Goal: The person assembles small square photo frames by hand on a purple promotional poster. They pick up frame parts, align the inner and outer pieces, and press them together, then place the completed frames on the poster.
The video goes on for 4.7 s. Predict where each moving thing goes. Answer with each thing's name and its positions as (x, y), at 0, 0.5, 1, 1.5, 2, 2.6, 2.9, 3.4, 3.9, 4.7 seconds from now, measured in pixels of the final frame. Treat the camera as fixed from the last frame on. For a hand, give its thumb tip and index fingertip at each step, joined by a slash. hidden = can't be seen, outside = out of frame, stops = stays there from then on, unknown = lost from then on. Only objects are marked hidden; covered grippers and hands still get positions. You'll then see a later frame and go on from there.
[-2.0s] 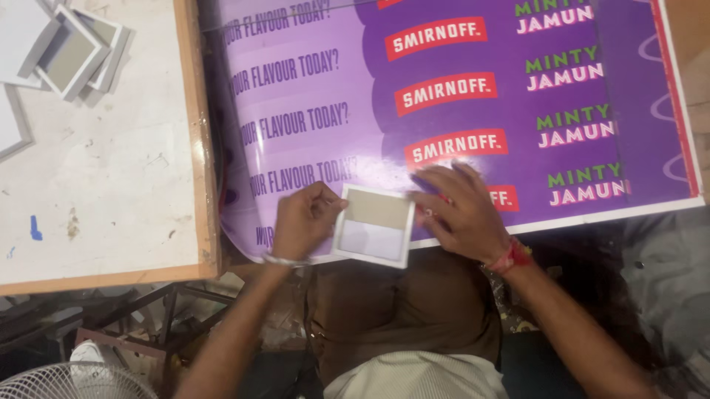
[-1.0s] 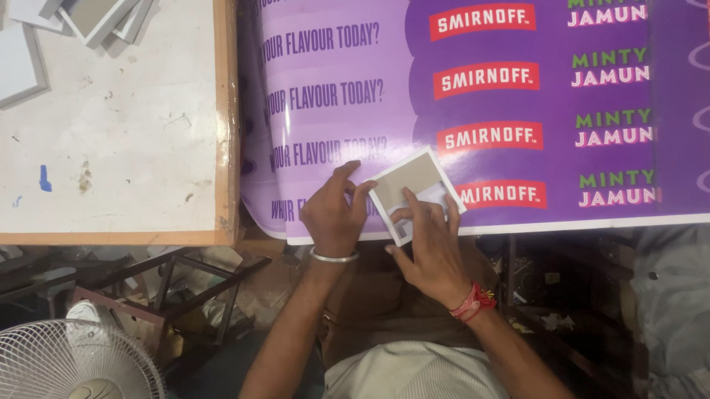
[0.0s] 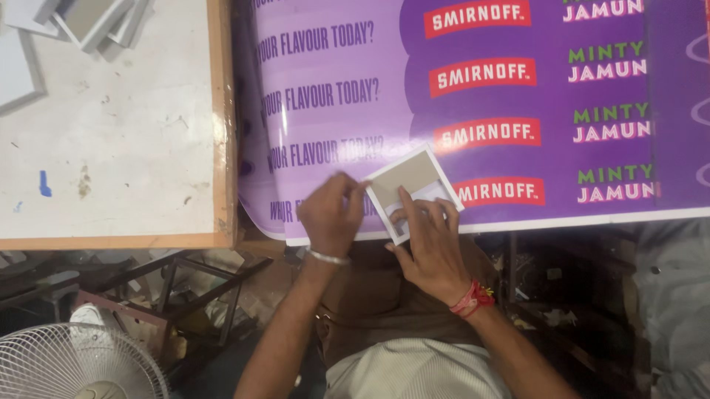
small white square frame with tan insert: (413, 193) (411, 188) (443, 189) outside outside stops
left hand: (367, 180)/(356, 195) (361, 175)/(353, 170) (354, 179)/(352, 180) (358, 174)/(353, 176) (368, 178)/(361, 179) (400, 136)/(393, 138) (400, 136)/(392, 138) (399, 137)/(392, 139) (400, 136)/(393, 135) (399, 132)/(391, 132)
right hand: (389, 247)/(402, 190) (389, 241)/(386, 195) (442, 233)/(427, 218) (418, 81)/(415, 30) (402, 212)/(398, 183) (403, 206)/(404, 179) (403, 206)/(403, 179) (403, 206)/(403, 177) (403, 206)/(404, 176) (450, 200)/(444, 192)

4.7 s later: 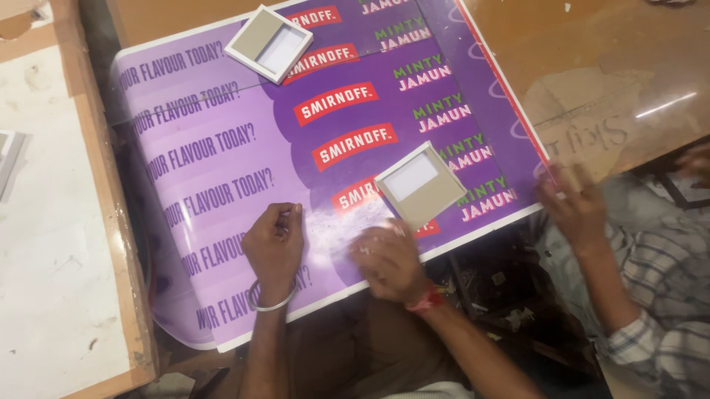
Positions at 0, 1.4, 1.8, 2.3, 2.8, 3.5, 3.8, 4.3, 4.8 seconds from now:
small white square frame with tan insert: (420, 186) (366, 250) (365, 250) (360, 221) (357, 228) (353, 233) (355, 232) (358, 234) (367, 241)
left hand: (297, 204)/(291, 206) (335, 230)/(328, 227) (334, 228)/(327, 225) (333, 231)/(318, 241) (349, 222)/(334, 173) (364, 235)/(339, 199) (368, 241)/(365, 190) (372, 241)/(354, 203) (372, 257)/(298, 222)
right hand: (361, 251)/(353, 247) (350, 224)/(345, 216) (354, 222)/(349, 215) (372, 238)/(381, 187) (367, 223)/(362, 190) (366, 228)/(358, 198) (376, 230)/(358, 198) (380, 233)/(358, 199) (368, 242)/(396, 181)

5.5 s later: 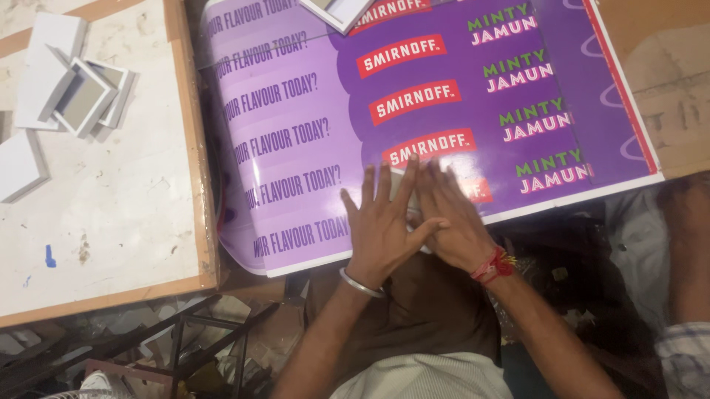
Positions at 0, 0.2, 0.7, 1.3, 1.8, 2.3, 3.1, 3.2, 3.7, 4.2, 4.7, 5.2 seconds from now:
left hand: (445, 223)/(411, 161) (385, 200)/(357, 162) (419, 266)/(363, 221) (413, 288)/(385, 236) (389, 223)/(342, 182) (441, 209)/(415, 159) (383, 241)/(367, 232) (386, 233)/(368, 231) (389, 239)/(370, 237) (388, 222)/(372, 224) (381, 195)/(374, 168) (379, 196)/(372, 172)
right hand: (404, 215)/(420, 165) (416, 207)/(431, 156) (414, 228)/(450, 178) (407, 222)/(429, 180) (413, 226)/(440, 163) (399, 248)/(412, 163) (422, 268)/(433, 189) (418, 263)/(434, 188) (414, 246)/(433, 186) (415, 243)/(434, 184) (416, 237)/(423, 196) (411, 252)/(391, 236)

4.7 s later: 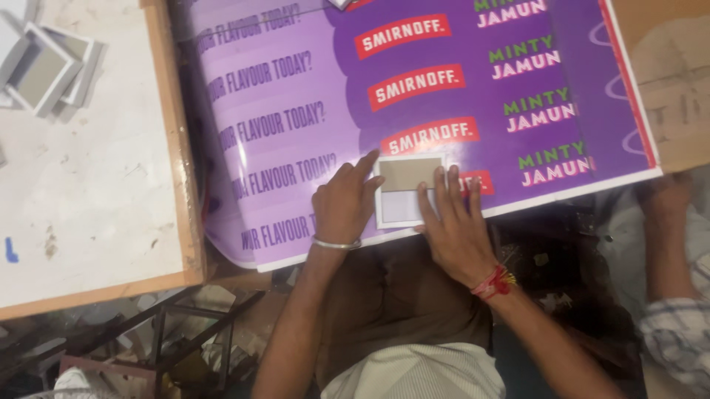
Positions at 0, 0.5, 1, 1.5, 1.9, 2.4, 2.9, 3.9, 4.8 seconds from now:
small white square frame with tan insert: (412, 191) (412, 191) (413, 194) (411, 198) (411, 200) (410, 199) (409, 198) outside outside
left hand: (379, 179)/(372, 150) (378, 180)/(371, 155) (380, 183)/(373, 156) (380, 184)/(375, 158) (379, 184)/(375, 160) (378, 183)/(374, 158) (377, 182)/(375, 159) (412, 202)/(380, 83) (430, 186)/(421, 139)
right hand: (415, 223)/(423, 181) (411, 238)/(391, 223) (453, 191)/(452, 147) (445, 173)/(441, 156) (444, 150)/(434, 139) (430, 205)/(434, 164) (432, 251)/(425, 174) (485, 157)/(481, 135) (458, 177)/(457, 171)

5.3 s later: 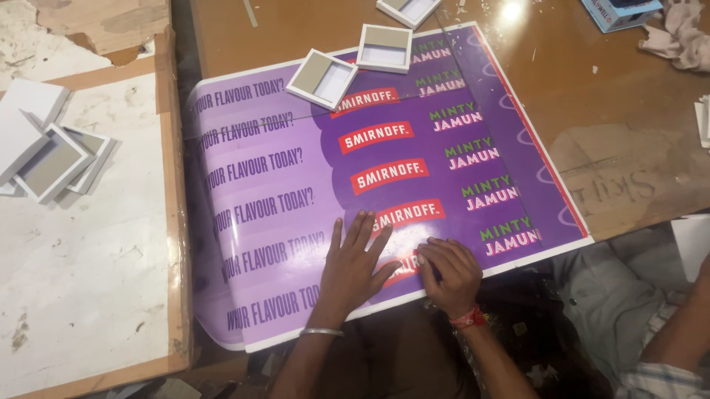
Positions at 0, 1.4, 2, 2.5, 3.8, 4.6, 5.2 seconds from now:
small square frame with tan face and white window: hidden hidden hidden hidden (494, 208) (416, 240) (392, 253)
left hand: (399, 262)/(387, 224) (391, 259)/(381, 225) (397, 258)/(384, 224) (390, 239)/(346, 195) (375, 239)/(346, 206) (365, 236)/(333, 206) (375, 278)/(347, 235)
right hand: (424, 254)/(421, 249) (423, 253)/(420, 251) (427, 255)/(423, 252) (423, 254)/(421, 250) (426, 255)/(421, 252) (420, 274)/(423, 263) (403, 270)/(435, 219)

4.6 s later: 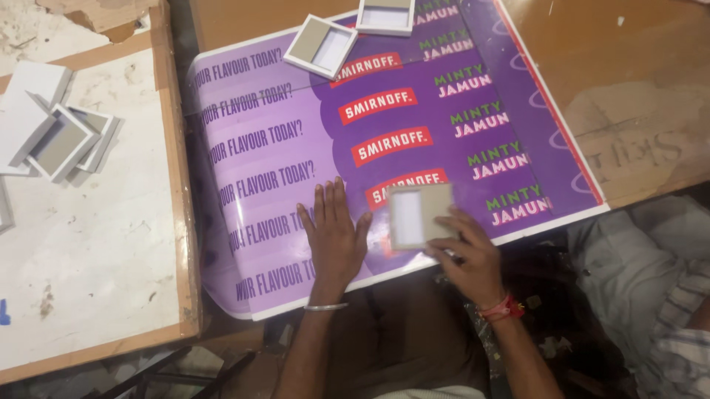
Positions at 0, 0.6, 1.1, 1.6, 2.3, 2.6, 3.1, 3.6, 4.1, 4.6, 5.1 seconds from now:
small square frame with tan face and white window: (422, 216) (394, 230) (388, 231) (386, 232) (387, 237) (389, 240) (385, 239) (387, 234) (387, 242) (389, 245) (394, 253)
left hand: (370, 213)/(336, 183) (376, 256)/(350, 212) (379, 252)/(346, 215) (380, 252)/(347, 216) (409, 250)/(366, 206) (410, 241)/(380, 192) (356, 267)/(351, 267) (366, 253)/(350, 216) (358, 253)/(364, 211) (367, 224)/(362, 200) (380, 279)/(361, 209)
right hand: (428, 251)/(430, 240) (409, 247)/(442, 194) (404, 237)/(429, 184) (400, 239)/(423, 189) (400, 239)/(390, 206) (413, 233)/(398, 205) (419, 251)/(419, 238) (414, 259)/(413, 215) (417, 255)/(401, 208) (405, 219)/(402, 211) (413, 259)/(404, 217)

